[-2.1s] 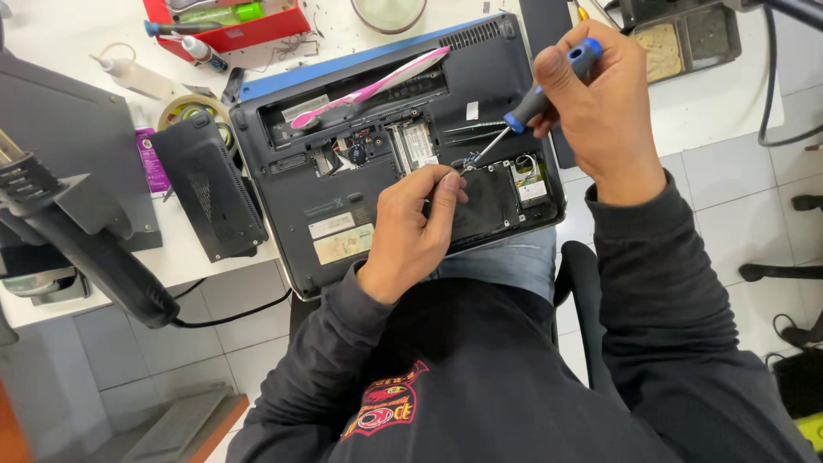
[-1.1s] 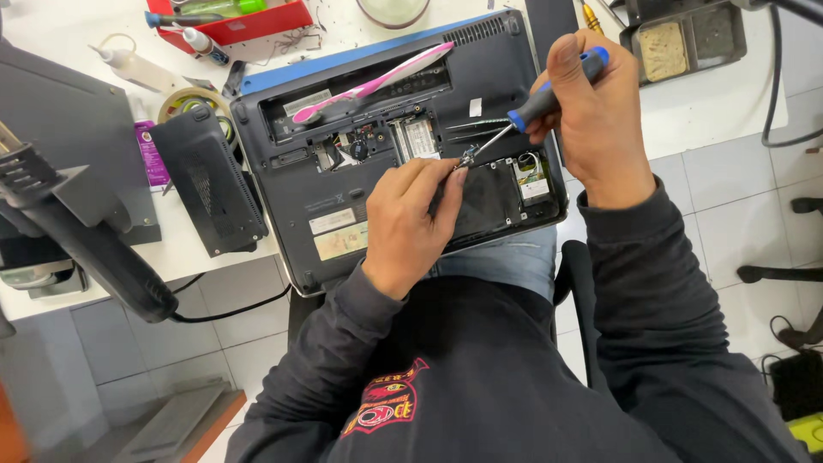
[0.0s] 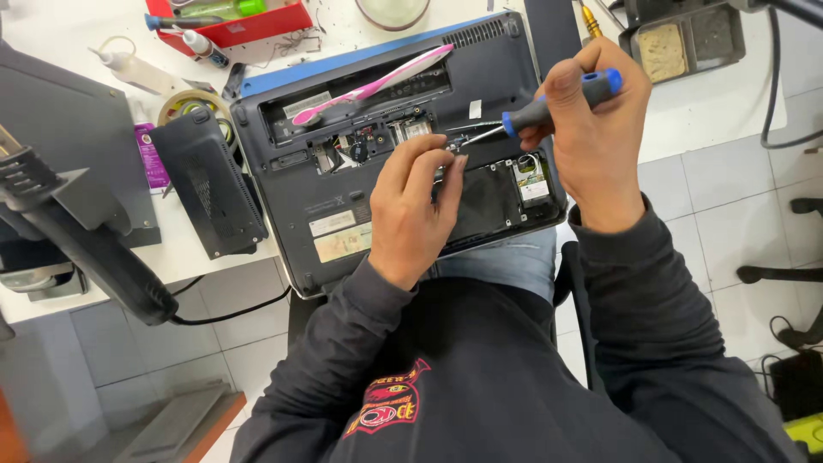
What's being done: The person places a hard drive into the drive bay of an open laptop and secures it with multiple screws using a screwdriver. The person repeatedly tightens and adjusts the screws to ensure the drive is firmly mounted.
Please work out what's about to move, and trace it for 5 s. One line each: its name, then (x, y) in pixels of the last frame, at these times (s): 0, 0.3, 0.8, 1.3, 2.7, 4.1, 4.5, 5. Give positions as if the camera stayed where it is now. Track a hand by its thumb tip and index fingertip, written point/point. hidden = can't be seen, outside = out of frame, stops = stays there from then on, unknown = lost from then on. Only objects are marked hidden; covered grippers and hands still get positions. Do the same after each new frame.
blue and gray screwdriver: (530, 116) (534, 121) (532, 134) (545, 123) (560, 113) (618, 95) (629, 114) (625, 139)
clump of small screws: (454, 147) (458, 138) (454, 134) (457, 127) (484, 143) (524, 126) (535, 133) (535, 167)
left hand: (458, 158)/(451, 164) (460, 153)/(448, 152) (450, 147)/(445, 146) (443, 152)/(447, 149) (445, 153)/(447, 157) (474, 187)/(479, 176) (518, 251)/(506, 196) (509, 248)/(505, 189)
right hand: (558, 67)/(562, 94) (567, 87)/(565, 102) (560, 121)/(582, 127) (592, 91)/(589, 107) (571, 81)/(583, 90) (661, 86)/(668, 46) (659, 104)/(685, 68) (597, 140)/(651, 101)

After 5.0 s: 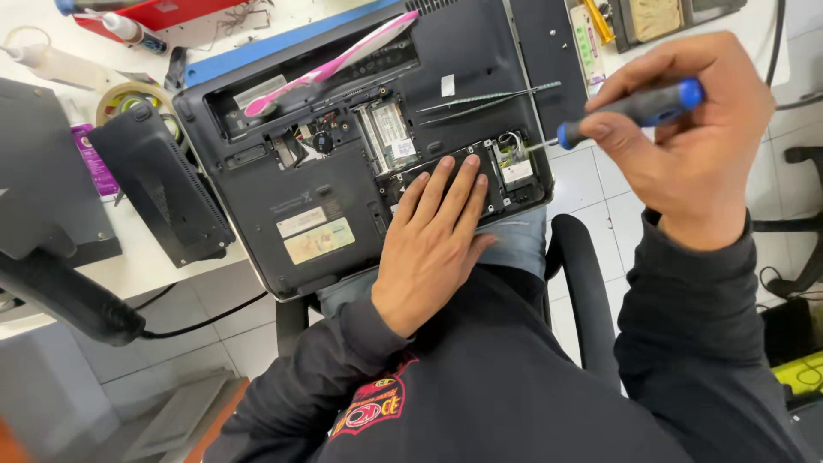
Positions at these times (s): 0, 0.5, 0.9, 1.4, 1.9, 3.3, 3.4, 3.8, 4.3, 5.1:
blue and gray screwdriver: (611, 118) (585, 178) (584, 173) (583, 179) (538, 217) (538, 205) (538, 201) (543, 209) (544, 212) (550, 209)
clump of small screws: (513, 154) (517, 201) (516, 200) (514, 201) (507, 208) (508, 211) stops
right hand: (580, 122)/(639, 72) (550, 180)/(586, 158) (553, 169)/(588, 152) (549, 181)/(581, 163) (548, 224)/(529, 200) (543, 220)/(573, 201) (529, 212)/(591, 201) (555, 226)/(553, 201) (555, 226)/(536, 198) (545, 230)/(532, 171)

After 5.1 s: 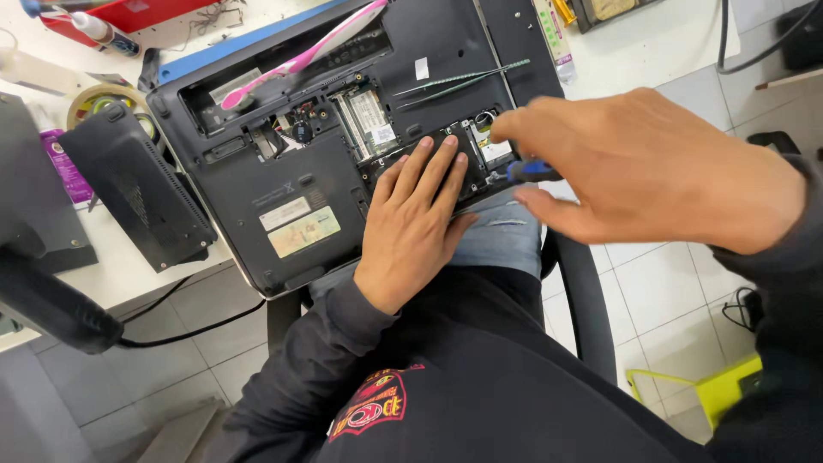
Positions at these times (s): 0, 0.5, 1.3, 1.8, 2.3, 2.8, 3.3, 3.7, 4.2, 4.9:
right hand: (527, 193)/(509, 135) (530, 191)/(509, 133) (535, 188)/(507, 140) (516, 181)/(500, 132) (513, 178)/(499, 139) (527, 192)/(493, 152) (530, 198)/(489, 154) (503, 162)/(522, 105) (518, 178)/(556, 151) (531, 183)/(566, 174)

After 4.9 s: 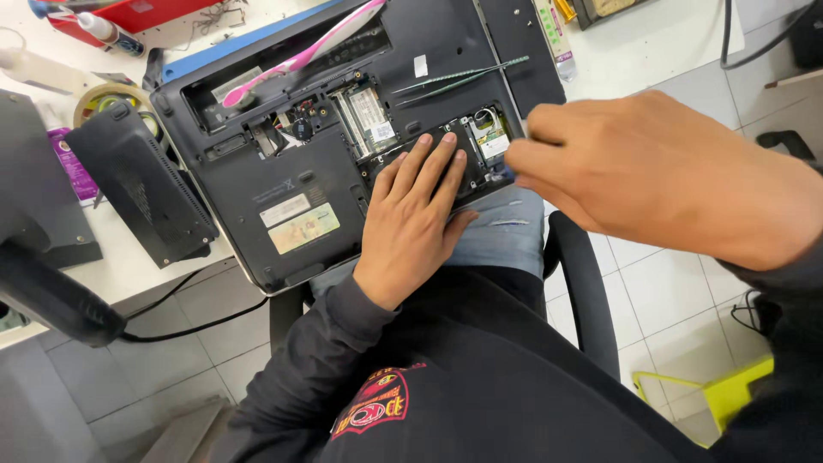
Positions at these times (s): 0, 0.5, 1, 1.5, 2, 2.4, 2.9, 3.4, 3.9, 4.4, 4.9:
blue and gray screwdriver: (516, 171) (520, 158) (510, 174) (513, 180) (525, 165) (518, 170) (522, 164) (522, 156) (535, 164) (556, 160) (554, 137)
left hand: (473, 210)/(464, 153) (475, 208)/(461, 150) (483, 187)/(466, 186) (489, 182)/(475, 181) (483, 179)/(470, 184) (491, 192)/(474, 179) (485, 191)/(473, 179) (483, 188)/(477, 176) (488, 191)/(480, 171) (496, 184)/(487, 171) (496, 178)/(481, 176)
right hand: (531, 179)/(566, 169) (512, 181)/(564, 149) (543, 191)/(549, 182) (532, 216)/(513, 183) (524, 185)/(542, 149) (532, 187)/(522, 165) (530, 186)/(538, 158) (521, 179)/(546, 146) (549, 186)/(532, 153) (591, 171)/(554, 150) (587, 135)/(560, 131)

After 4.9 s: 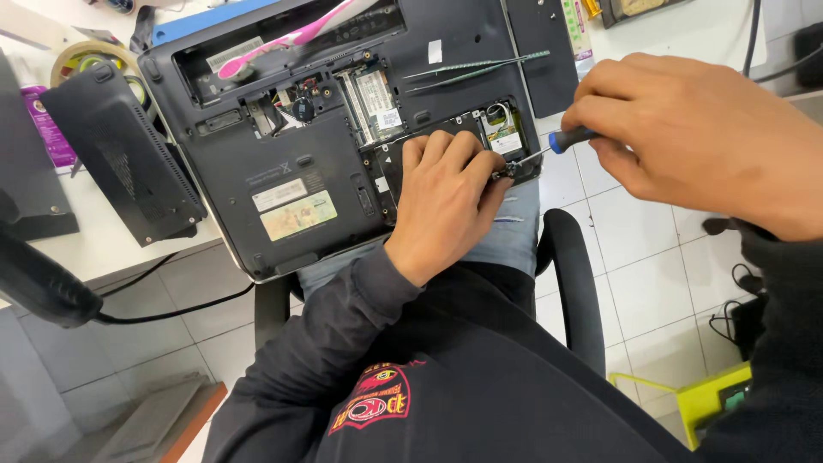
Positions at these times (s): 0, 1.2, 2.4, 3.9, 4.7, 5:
blue and gray screwdriver: (571, 138) (565, 120) (569, 139) (519, 87) (507, 95) (495, 110)
clump of small screws: (509, 167) (511, 160) (505, 163) (434, 108) (418, 100) (397, 87)
left hand: (507, 175)/(491, 173) (503, 163)/(497, 167) (496, 178)/(489, 161) (424, 119)/(419, 106) (418, 103)/(412, 104) (399, 100)/(403, 97)
right hand: (606, 139)/(578, 132) (594, 123)/(568, 107) (586, 149)/(577, 124) (531, 94)/(530, 70) (514, 103)/(515, 79) (495, 129)/(502, 98)

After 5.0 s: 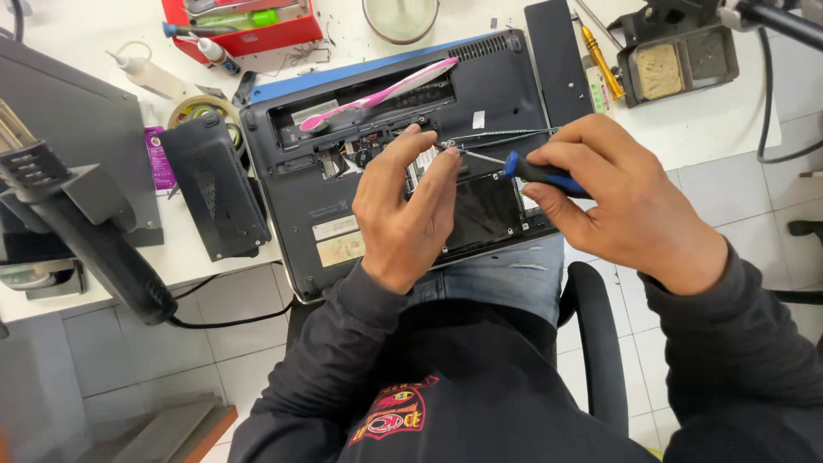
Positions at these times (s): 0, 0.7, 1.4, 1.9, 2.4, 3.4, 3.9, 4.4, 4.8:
blue and gray screwdriver: (529, 170) (518, 175) (505, 192) (502, 193) (506, 190) (598, 153) (590, 137) (584, 136) (578, 139)
clump of small screws: (449, 147) (442, 152) (422, 187) (420, 188) (428, 184) (533, 178) (526, 163) stops
left hand: (449, 156)/(454, 154) (428, 168)/(432, 169) (374, 177)/(392, 187) (384, 179)/(398, 185) (395, 181)/(402, 179) (508, 233)/(505, 205) stops
right hand: (528, 185)/(535, 160) (518, 188)/(523, 162) (514, 206)/(514, 177) (511, 204)/(509, 176) (514, 200)/(510, 176) (600, 148)/(618, 132) (600, 126)/(613, 111) (595, 126)/(611, 112) (586, 131)/(602, 118)

